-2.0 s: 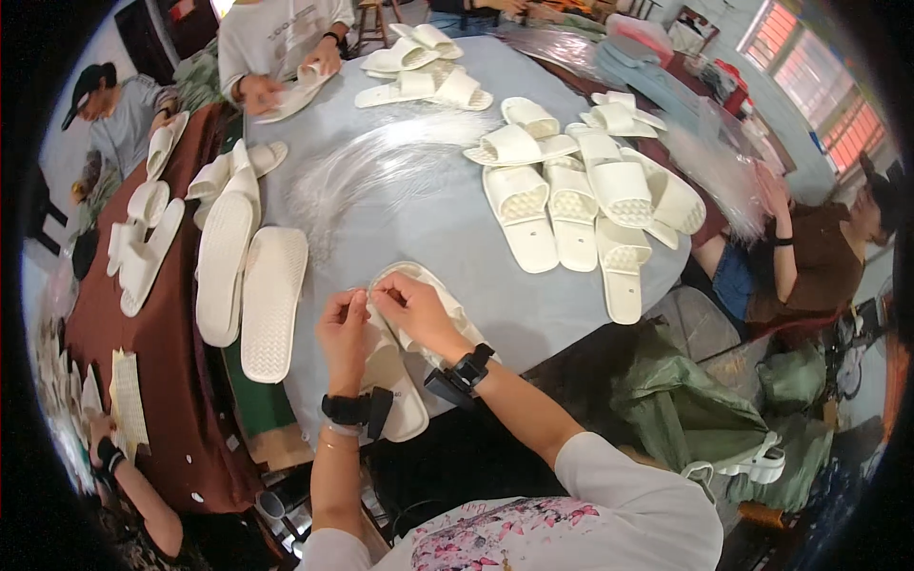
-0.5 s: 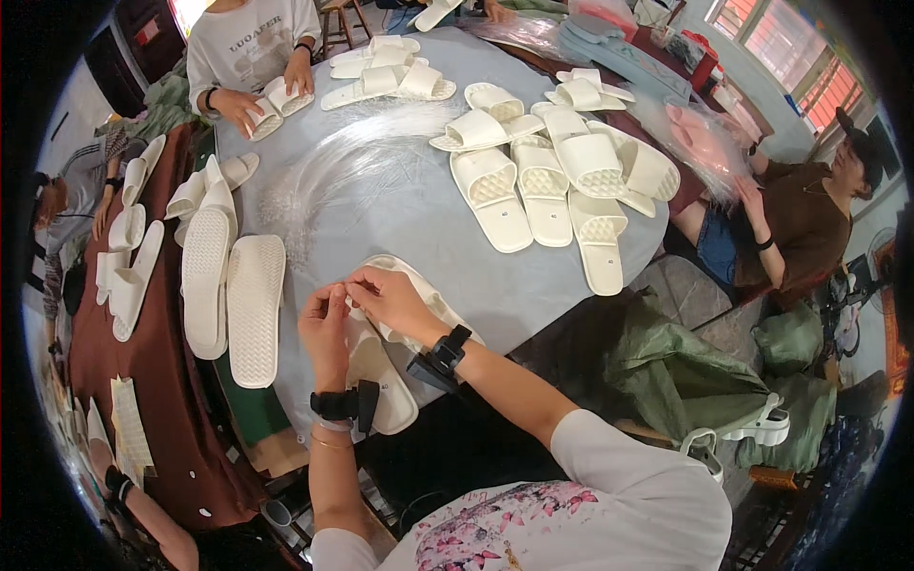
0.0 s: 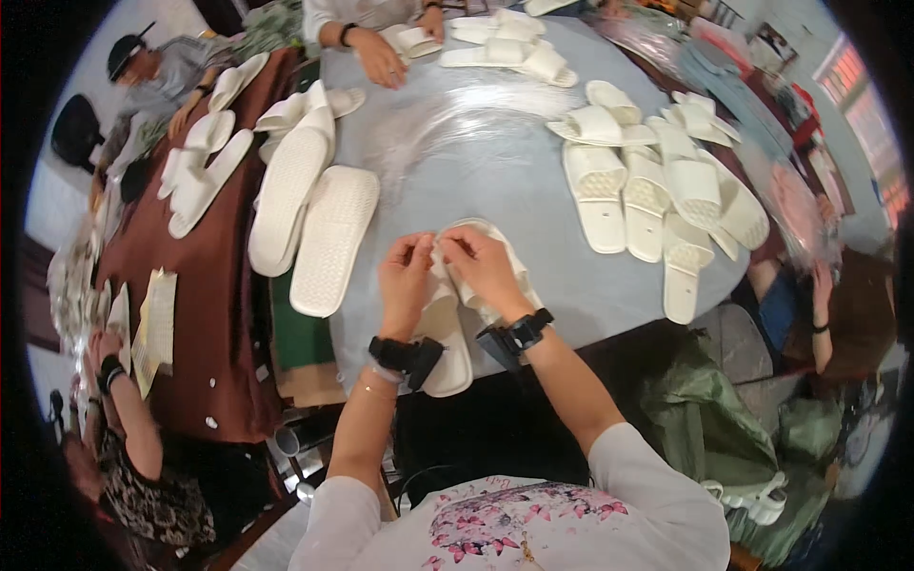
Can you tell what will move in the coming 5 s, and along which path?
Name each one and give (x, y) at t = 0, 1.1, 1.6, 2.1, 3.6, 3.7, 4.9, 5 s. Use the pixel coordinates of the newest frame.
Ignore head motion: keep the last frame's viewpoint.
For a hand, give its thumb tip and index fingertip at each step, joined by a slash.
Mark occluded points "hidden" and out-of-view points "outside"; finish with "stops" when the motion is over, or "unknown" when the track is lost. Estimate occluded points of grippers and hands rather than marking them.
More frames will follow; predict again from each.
white slide slipper: (443, 323) (443, 323) (443, 323) (443, 323) (423, 316) (449, 304) (360, 186) (372, 180)
white slide slipper: (487, 290) (487, 290) (487, 290) (487, 290) (495, 271) (511, 270) (487, 163) (504, 183)
thin clear plastic tie: (436, 237) (426, 244) (401, 236) (411, 229) hidden hidden hidden hidden
left hand: (426, 241)/(430, 239) (416, 244)/(422, 243) (398, 235)/(405, 233) (405, 229)/(414, 226) (311, 279)/(318, 268) (308, 286)/(311, 275) (316, 363)/(329, 323) (331, 351)/(357, 323)
right hand: (447, 244)/(446, 243) (439, 250)/(439, 248) (508, 245)/(499, 235) outside (444, 338)/(445, 296) (462, 327)/(473, 285) (459, 310)/(474, 222) (444, 272)/(453, 213)

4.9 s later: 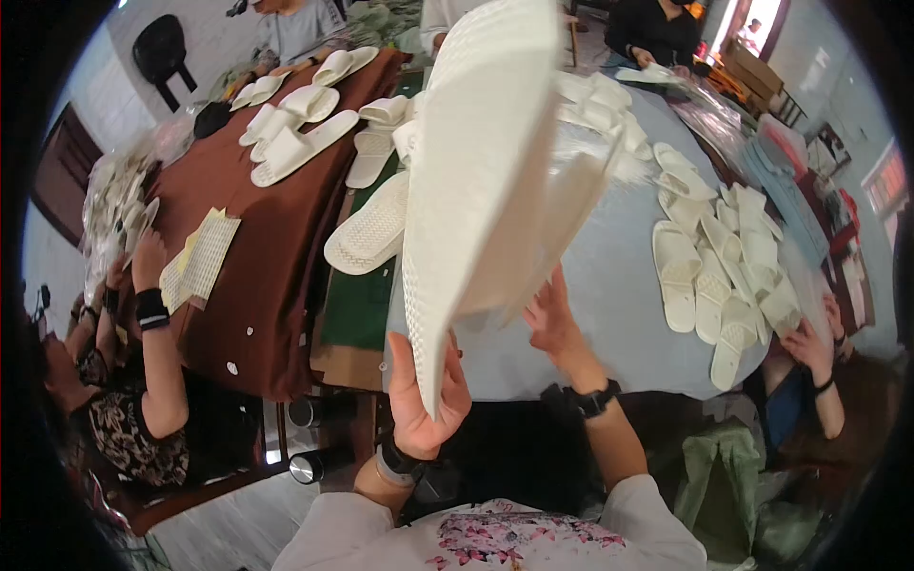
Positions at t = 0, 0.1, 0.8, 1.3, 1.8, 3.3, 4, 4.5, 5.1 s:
white slide slipper: (478, 200) (485, 198) (516, 314) (522, 315) (526, 315) (544, 340) (575, 312) (531, 299) (535, 324)
white slide slipper: (568, 214) (580, 236) (602, 312) (591, 321) (600, 302) (610, 279) (632, 231) (570, 237) (451, 342)
thin clear plastic tie: hidden hidden (570, 292) hidden hidden hidden (603, 263) hidden hidden
left hand: (397, 339)/(426, 306) (407, 334)/(446, 315) (509, 397)/(519, 410) (538, 376)/(537, 341) (539, 392)/(542, 346) (542, 319)/(538, 285) (577, 275)/(584, 271) (588, 321)/(589, 293) (455, 314)/(481, 307)
right hand: (523, 333)/(550, 262) (520, 296)/(534, 249) (612, 343)/(583, 334) (573, 387)/(634, 353) (568, 351)/(628, 320) (637, 381)/(633, 305) (714, 328)/(656, 270) (599, 355)/(632, 284) (504, 423)/(498, 395)

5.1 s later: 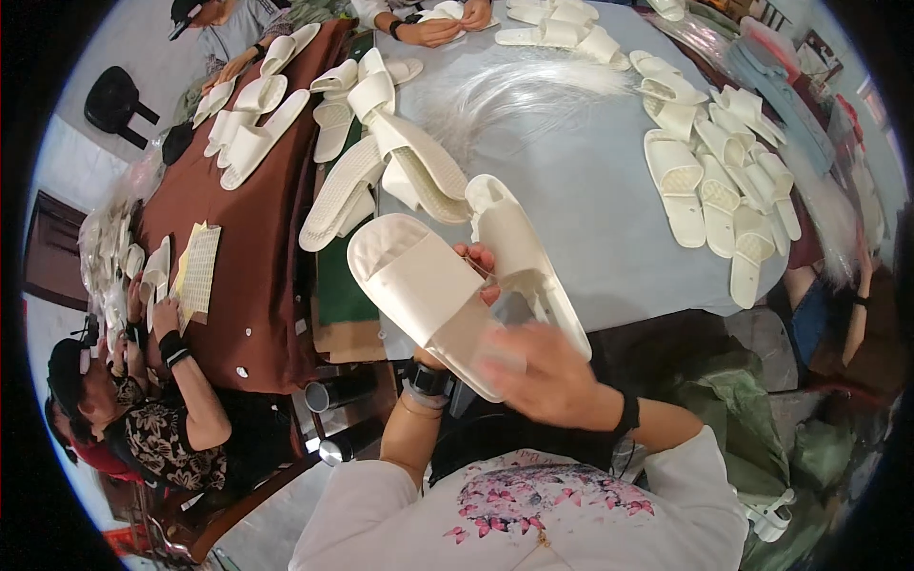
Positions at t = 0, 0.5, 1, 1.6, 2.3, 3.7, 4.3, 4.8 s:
white slide slipper: (523, 260) (537, 235) (551, 229) (573, 234) (558, 240) (534, 243) (568, 272) (576, 273)
white slide slipper: (428, 300) (431, 295) (409, 294) (474, 267) (481, 247) (483, 290) (498, 278) (501, 276)
white slide slipper with textured sole: (426, 163) (426, 163) (426, 163) (426, 163) (426, 163) (426, 163) (426, 163) (401, 151)
thin clear plastic tie: hidden (485, 271) (502, 265) (524, 258) hidden hidden hidden hidden
left hand: (430, 267)/(456, 255) (382, 276)/(444, 248) (376, 342)/(417, 248) (425, 300)/(435, 244) (482, 278)/(441, 230) (479, 290)/(453, 262) (470, 277)/(445, 244) (442, 203)/(441, 183)
right hand: (503, 376)/(487, 348) (578, 296)/(581, 263) (603, 286)/(608, 249) (599, 312)/(612, 276) (600, 315)/(604, 271) (559, 237)/(548, 201) (610, 269)/(597, 231) (565, 138)/(560, 135)

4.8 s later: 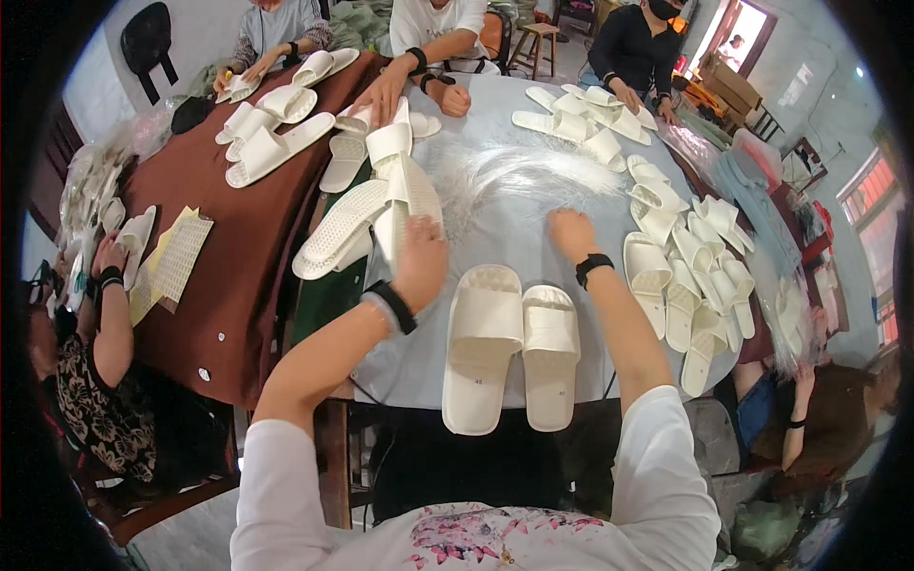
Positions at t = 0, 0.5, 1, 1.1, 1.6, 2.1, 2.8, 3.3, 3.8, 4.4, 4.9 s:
white slide slipper: (550, 351) (550, 351) (550, 351) (550, 351) (550, 351) (550, 351) (550, 351) (549, 330) (546, 331) (542, 358) (542, 358)
white slide slipper with textured sole: (411, 203) (380, 200) stops
thin clear plastic tie: hidden hidden (584, 179) (605, 187) (616, 347) (528, 428) (549, 313) (526, 328) (528, 333) (544, 313) (506, 352)
left hand: (436, 261)/(439, 242) (424, 299)/(427, 275) (537, 360)/(567, 327) (534, 357)/(565, 325) (576, 374)/(585, 346) (425, 377)/(454, 376) (561, 266)/(557, 264) (561, 293)/(552, 297) (569, 296)/(557, 294) (541, 316)/(538, 318) (491, 345)/(507, 359)
right hand: (558, 225)/(554, 221) (554, 220)/(555, 217) (596, 187)/(597, 184) (613, 189)/(615, 187) (656, 321)/(643, 330) (587, 419)/(578, 420) (551, 352)/(541, 352) (539, 330)/(533, 325) (538, 328)/(533, 324) (542, 319)/(543, 296) (543, 258)/(526, 255)

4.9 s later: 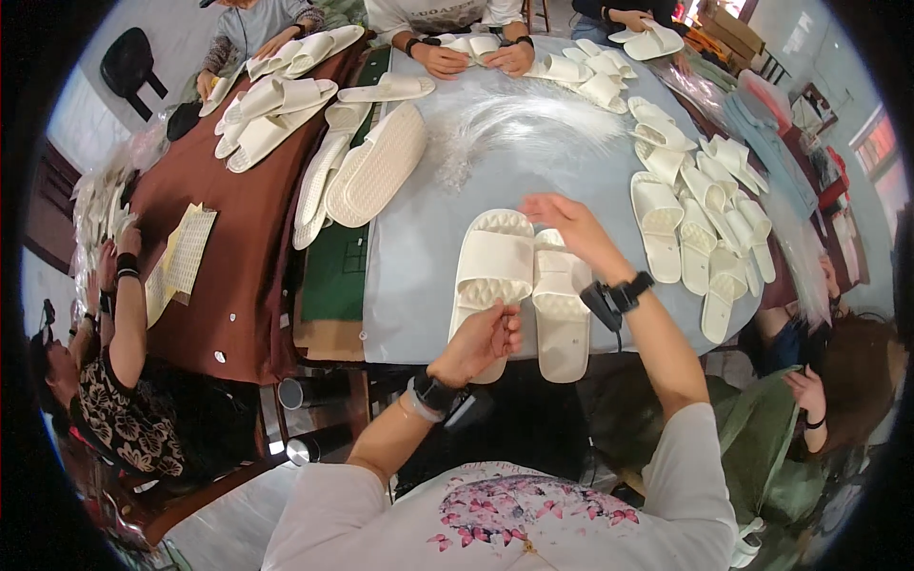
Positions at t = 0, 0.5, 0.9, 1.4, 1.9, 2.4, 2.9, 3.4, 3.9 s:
thin clear plastic tie: (517, 303) hidden hidden hidden (553, 229) (526, 216) (495, 216) stops
left hand: (501, 296)/(519, 310) (514, 280)/(514, 283) (518, 277)/(517, 277) (517, 276)/(517, 275) (537, 274)/(537, 271) (506, 217)/(508, 222) (475, 212)/(487, 211) stops
right hand: (546, 203)/(530, 203) (484, 234)/(489, 243) (487, 233)/(484, 244) (489, 232)/(483, 242) (565, 200)/(550, 206) (555, 205)/(540, 200) (516, 219)/(507, 218) (508, 225)/(503, 223) (508, 225)/(504, 223)

